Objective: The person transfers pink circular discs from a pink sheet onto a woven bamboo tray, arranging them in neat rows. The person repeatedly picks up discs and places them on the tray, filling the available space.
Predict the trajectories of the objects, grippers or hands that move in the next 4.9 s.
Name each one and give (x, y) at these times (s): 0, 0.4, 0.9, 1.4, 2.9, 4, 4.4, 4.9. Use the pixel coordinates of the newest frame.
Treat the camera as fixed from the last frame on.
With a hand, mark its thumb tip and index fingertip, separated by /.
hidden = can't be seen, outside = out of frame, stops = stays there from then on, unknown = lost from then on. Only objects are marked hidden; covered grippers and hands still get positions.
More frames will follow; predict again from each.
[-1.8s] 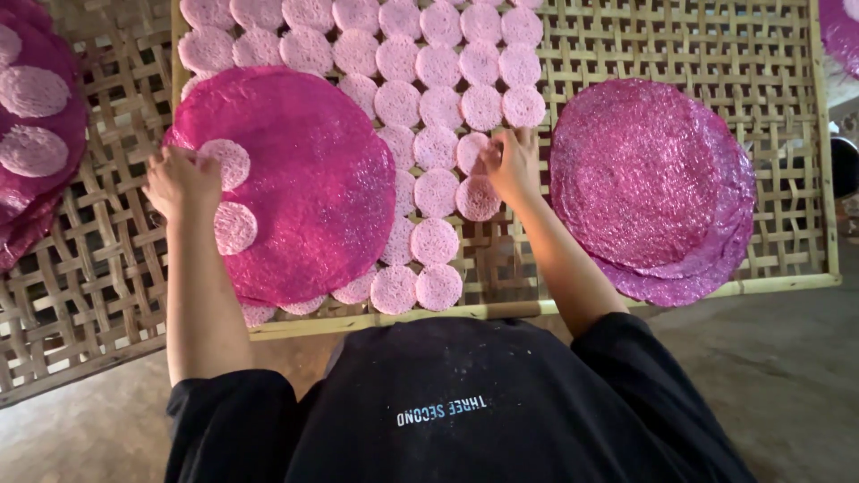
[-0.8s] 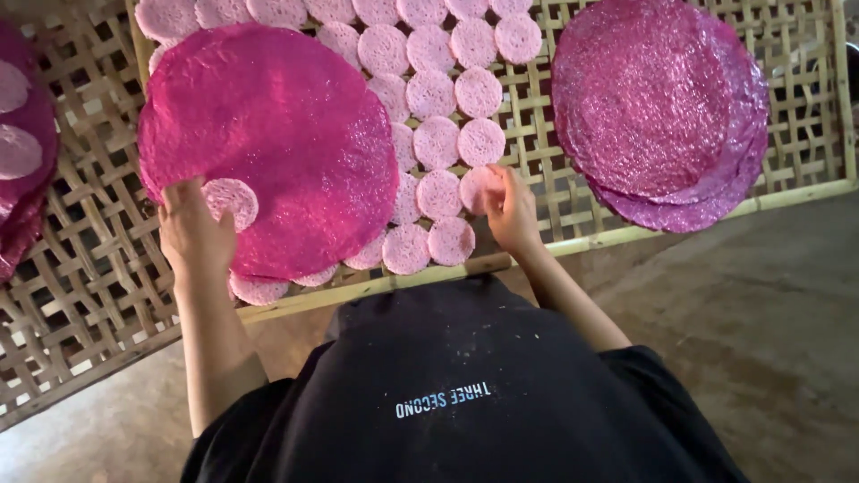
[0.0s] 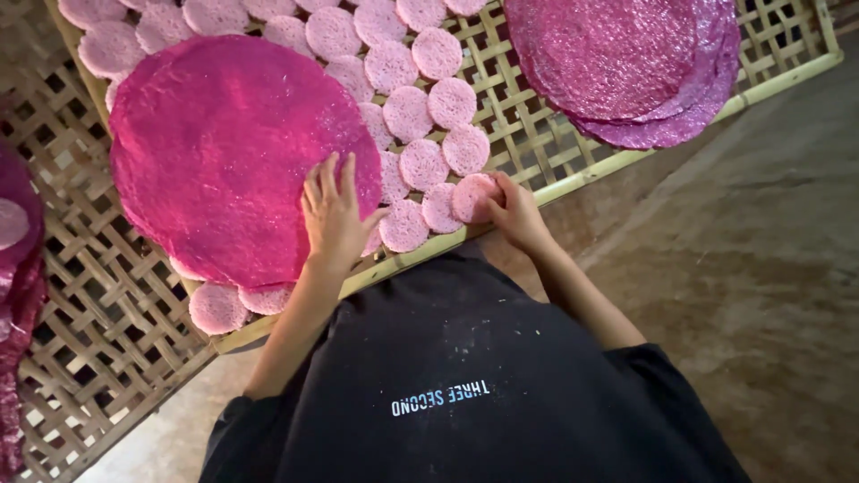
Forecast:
round magenta sheet: (242, 161) (305, 149) (571, 34) (583, 38) (547, 31) stops
pale pink disc: (475, 199) (390, 229) stops
pale pink disc: hidden hidden (347, 92) (347, 92) (238, 132) (338, 66) stops
pale pink disc: hidden hidden (176, 138) (176, 138) (176, 138) (320, 126) (373, 120) (352, 118)
pale pink disc: hidden (213, 61) (213, 61) (213, 61) (213, 61) (213, 61) (62, 136) (190, 129)
left hand: (385, 212)/(348, 156) (375, 180)/(373, 179) (446, 160)/(440, 136) (444, 161)/(440, 141) (271, 149)/(260, 135) (308, 134)/(290, 112) (90, 151)/(36, 135) (250, 155)/(240, 129)
right hand: (486, 204)/(484, 183) (460, 184)/(462, 149) (627, 50)/(634, 42) (634, 66)/(672, 46) (382, 103)/(375, 111) (350, 112)/(340, 112) (390, 112)/(383, 88) (352, 126)/(327, 144)

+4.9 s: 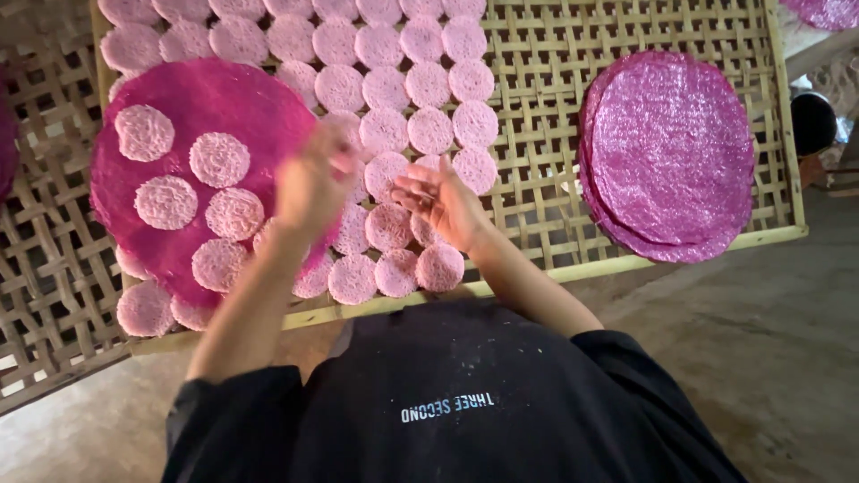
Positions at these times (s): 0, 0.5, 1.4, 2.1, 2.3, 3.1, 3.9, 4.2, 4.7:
round magenta sheet: (215, 181) (215, 181) (215, 181) (191, 181) (192, 196) (516, 126) stops
pale pink disc: (344, 148) (470, 205) (470, 228) (470, 228) (470, 228) hidden hidden hidden hidden
pale pink disc: (268, 239) (268, 239) (465, 243) (479, 278) stops
pale pink disc: (144, 133) (144, 133) (144, 133) (144, 133) (124, 143) (474, 61) outside outside outside
pale pink disc: (219, 158) (219, 158) (219, 158) (219, 158) (198, 171) (514, 106) stops
pale pink disc: (166, 203) (166, 203) (166, 203) (166, 203) (141, 214) (420, 135) (472, 78) (545, 22) outside
pale pink disc: (235, 213) (235, 213) (235, 213) (235, 213) (214, 232) (509, 161) stops
pale pink disc: (220, 264) (220, 264) (220, 264) (220, 264) (198, 280) (497, 174) stops
left hand: (344, 166)/(344, 140) (259, 226)/(255, 195) (307, 200)/(275, 167) (320, 185)/(290, 154) (293, 181)/(292, 159) (446, 129)/(421, 105) (476, 80)/(461, 71) (558, 29)/(539, 8) (479, 129)/(463, 112)
right hand: (445, 169)/(413, 176) (475, 211)/(480, 184) (476, 257)/(480, 230) (507, 242)/(513, 213) (562, 211)/(564, 185) (485, 78)/(473, 71) outside (539, 45)/(530, 44) outside

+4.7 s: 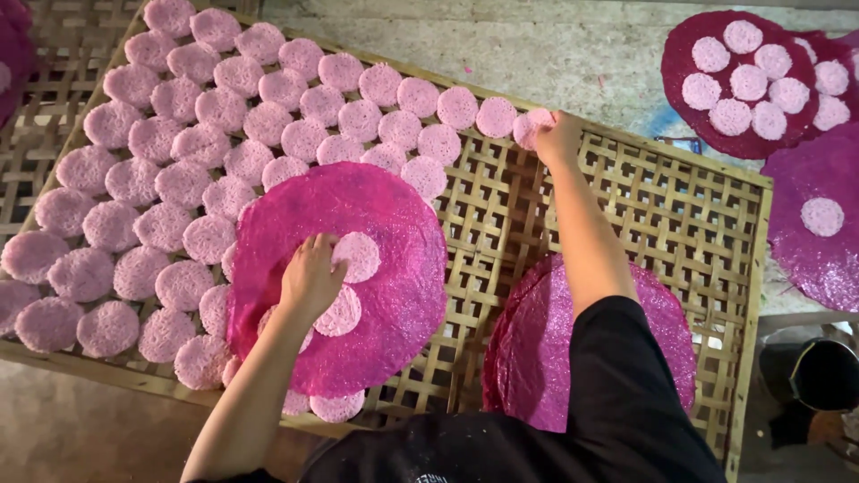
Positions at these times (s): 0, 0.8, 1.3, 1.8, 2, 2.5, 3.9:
round magenta sheet: (338, 278) (338, 278) (338, 278) (338, 278) (338, 278) (338, 278) (428, 291)
pale pink disc: (356, 256) (472, 162) (480, 164) stops
pale pink disc: (336, 310) (340, 327) (345, 297) (508, 192) (523, 163) (515, 167) (515, 167)
pale pink disc: (282, 329) (282, 329) (282, 329) (299, 340) (306, 345) (355, 276) hidden
left hand: (344, 262)/(333, 240) (352, 323)/(340, 285) (354, 294)/(346, 289) (340, 323)/(318, 286) (311, 339)/(296, 305) (367, 284)/(351, 276) (439, 379)/(434, 331)
right hand: (540, 125)/(547, 116) (491, 160)/(484, 145) (487, 151)/(494, 132) (516, 185)/(510, 172) (539, 159)/(539, 148) (478, 194)/(472, 200) (485, 290)/(483, 283)

